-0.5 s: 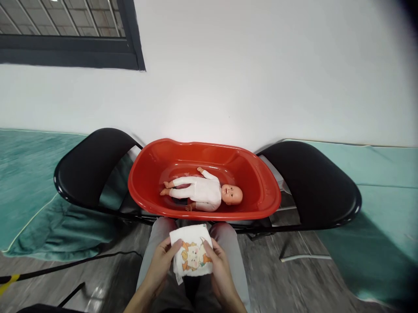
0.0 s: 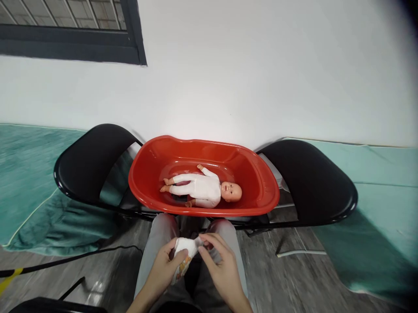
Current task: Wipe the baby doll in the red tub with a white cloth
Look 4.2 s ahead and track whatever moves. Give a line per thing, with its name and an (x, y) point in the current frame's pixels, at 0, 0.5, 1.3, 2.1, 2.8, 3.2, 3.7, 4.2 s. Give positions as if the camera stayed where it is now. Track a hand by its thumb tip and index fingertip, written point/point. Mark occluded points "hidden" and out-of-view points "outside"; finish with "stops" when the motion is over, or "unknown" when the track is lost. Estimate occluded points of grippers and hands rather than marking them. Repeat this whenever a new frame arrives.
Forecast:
white diaper-like cloth with orange cartoon print: (185, 256) (184, 260) (184, 264) (185, 265) (182, 266) (182, 267) (183, 266) (178, 265)
right hand: (202, 245)/(199, 237) (196, 248)/(193, 252) (197, 251)/(194, 258) (199, 249)/(198, 258) (200, 251)/(196, 255) (199, 251)/(197, 258) (201, 250)/(201, 259) (212, 240)/(211, 254)

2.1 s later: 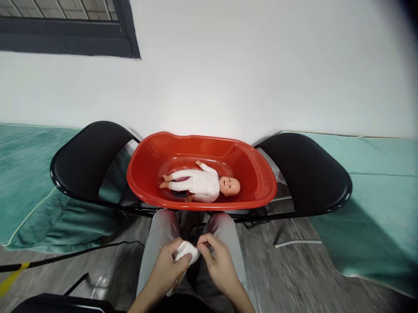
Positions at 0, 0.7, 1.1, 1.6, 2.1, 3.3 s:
white diaper-like cloth with orange cartoon print: (185, 256) (182, 258) (183, 259) (183, 258) (179, 257) (202, 260)
left hand: (191, 254)/(189, 258) (189, 250)/(185, 255) (190, 251)/(187, 256) (191, 252)/(190, 256) (184, 246)/(182, 251) (201, 239)/(198, 239)
right hand: (199, 242)/(198, 249) (199, 243)/(196, 247) (199, 243)/(197, 250) (201, 243)/(201, 251) (211, 232)/(211, 246) (213, 245)/(206, 230)

